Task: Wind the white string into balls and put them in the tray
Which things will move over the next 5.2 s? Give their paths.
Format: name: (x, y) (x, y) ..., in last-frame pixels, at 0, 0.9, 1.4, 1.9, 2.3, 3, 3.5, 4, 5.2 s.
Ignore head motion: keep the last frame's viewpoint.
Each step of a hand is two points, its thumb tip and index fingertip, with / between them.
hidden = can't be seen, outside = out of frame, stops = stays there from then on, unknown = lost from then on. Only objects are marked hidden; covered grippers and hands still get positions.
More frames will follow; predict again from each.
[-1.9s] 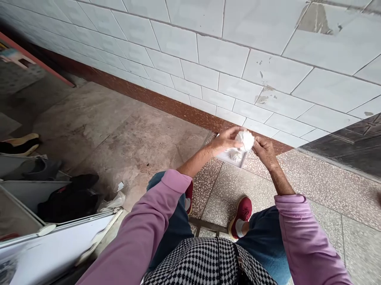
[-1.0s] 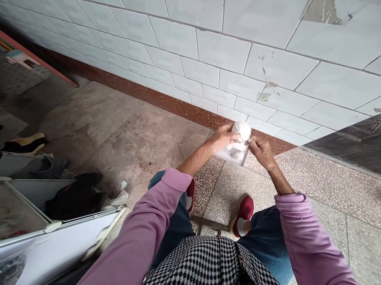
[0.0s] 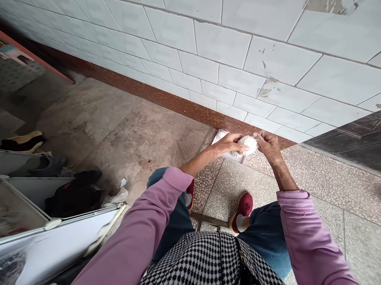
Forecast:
large white string ball: (248, 145) (246, 147) (237, 131) (244, 135) (234, 124) (247, 138) (238, 134) (241, 130) (240, 144)
left hand: (250, 149)/(249, 141) (249, 139)/(248, 146) (241, 134)/(239, 126) (246, 139)/(244, 129) (239, 130)/(230, 118) (247, 139)/(246, 131) (242, 140)/(240, 128) (239, 131)/(242, 123) (241, 151)/(242, 139)
right hand: (252, 133)/(260, 144) (249, 135)/(255, 146) (241, 143)/(246, 152) (246, 136)/(249, 145) (238, 141)/(236, 150) (254, 129)/(253, 140) (248, 134)/(245, 144) (239, 139)/(241, 147) (248, 135)/(252, 146)

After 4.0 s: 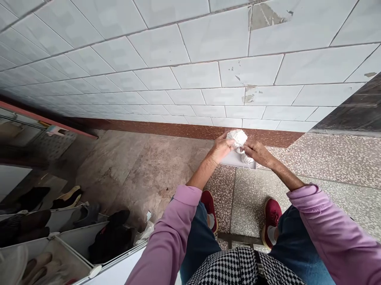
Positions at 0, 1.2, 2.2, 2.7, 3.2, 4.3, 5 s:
large white string ball: (237, 139) (242, 151) (244, 150) (230, 138) (240, 146) (235, 140) (237, 146)
left hand: (235, 141)/(237, 131) (245, 158)/(243, 145) (243, 156)/(243, 142) (235, 142)/(225, 132) (239, 150)/(241, 139) (236, 142)/(235, 135) (241, 152)/(239, 140)
right hand: (239, 147)/(244, 154) (244, 142)/(254, 150) (247, 137)/(254, 147) (234, 151)/(239, 159) (246, 137)/(250, 146) (240, 143)/(238, 142) (244, 142)/(247, 149)

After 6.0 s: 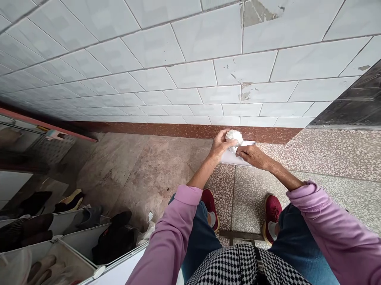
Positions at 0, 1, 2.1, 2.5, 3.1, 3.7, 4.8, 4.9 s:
large white string ball: (234, 139) (243, 144) (247, 150) (243, 142) (240, 142) (237, 137) (234, 138) (236, 140)
left hand: (240, 142)/(232, 131) (241, 147)/(238, 135) (246, 154)/(249, 145) (240, 144)/(238, 136) (242, 150)/(239, 136) (239, 141)/(238, 132) (238, 141)/(231, 132) (240, 145)/(234, 135)
right hand: (237, 153)/(240, 158) (246, 137)/(252, 144) (248, 133)/(259, 142) (246, 138)/(253, 145) (247, 138)/(251, 146) (240, 144)/(244, 151) (239, 146)/(241, 153) (243, 141)/(247, 149)

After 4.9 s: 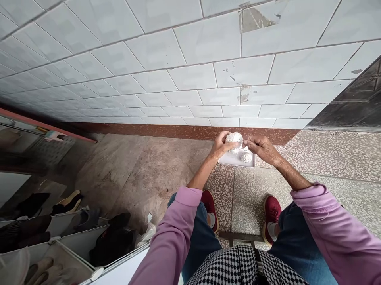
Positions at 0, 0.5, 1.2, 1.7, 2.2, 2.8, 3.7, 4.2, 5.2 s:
large white string ball: (235, 141) (243, 147) (245, 150) (236, 138) (246, 152) (235, 137) (237, 139) (238, 145) (225, 144)
left hand: (239, 145)/(233, 136) (241, 149)/(240, 139) (246, 154)/(244, 142) (241, 143)/(234, 132) (247, 153)/(248, 150) (236, 140)/(231, 132) (237, 143)/(232, 133) (242, 150)/(240, 139) (228, 148)/(227, 139)
right hand: (242, 142)/(245, 150) (244, 136)/(254, 145) (249, 134)/(256, 143) (237, 151)/(242, 158) (247, 135)/(258, 143) (241, 146)/(245, 151) (239, 145)/(244, 152) (243, 139)/(257, 146) (225, 137)/(238, 143)

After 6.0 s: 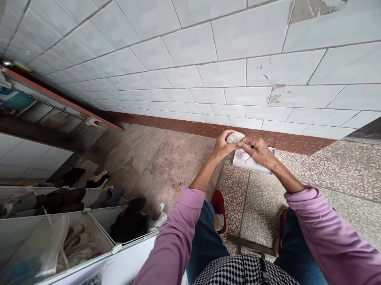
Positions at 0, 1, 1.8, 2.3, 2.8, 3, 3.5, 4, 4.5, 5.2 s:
large white string ball: (235, 138) (239, 137) (237, 133) (257, 156) (258, 159) (252, 146) (249, 147) (239, 131) (259, 153) (253, 152)
left hand: (240, 146)/(235, 133) (244, 143)/(235, 131) (242, 139)/(234, 130) (255, 158)/(258, 152) (258, 162)/(262, 157) (248, 148)/(251, 140) (250, 156)/(249, 142) (241, 137)/(238, 127) (258, 162)/(260, 146) (254, 159)/(256, 146)
right hand: (235, 144)/(240, 152) (244, 148)/(246, 156) (245, 152)/(250, 161) (261, 140)/(267, 149) (263, 135)/(268, 147) (256, 138)/(262, 149) (255, 142)/(264, 151) (250, 143)/(253, 151) (264, 134)/(269, 146) (260, 140)/(265, 149)

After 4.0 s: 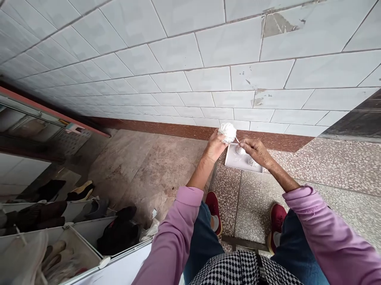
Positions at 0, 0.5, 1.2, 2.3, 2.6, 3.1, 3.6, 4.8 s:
large white string ball: (227, 132) (247, 153) (242, 152) (247, 154) (236, 139) (242, 147) (247, 149) (237, 144)
left hand: (229, 138)/(226, 129) (246, 161)/(248, 146) (242, 159)/(244, 146) (245, 156)/(248, 148) (234, 142)/(234, 134) (245, 155)/(243, 141) (251, 150)/(248, 143) (244, 143)/(238, 142)
right hand: (237, 144)/(241, 151) (249, 135)/(255, 145) (246, 139)/(252, 149) (249, 136)/(254, 146) (241, 145)/(245, 152) (246, 139)/(252, 147) (247, 136)/(256, 144) (245, 142)/(247, 150)

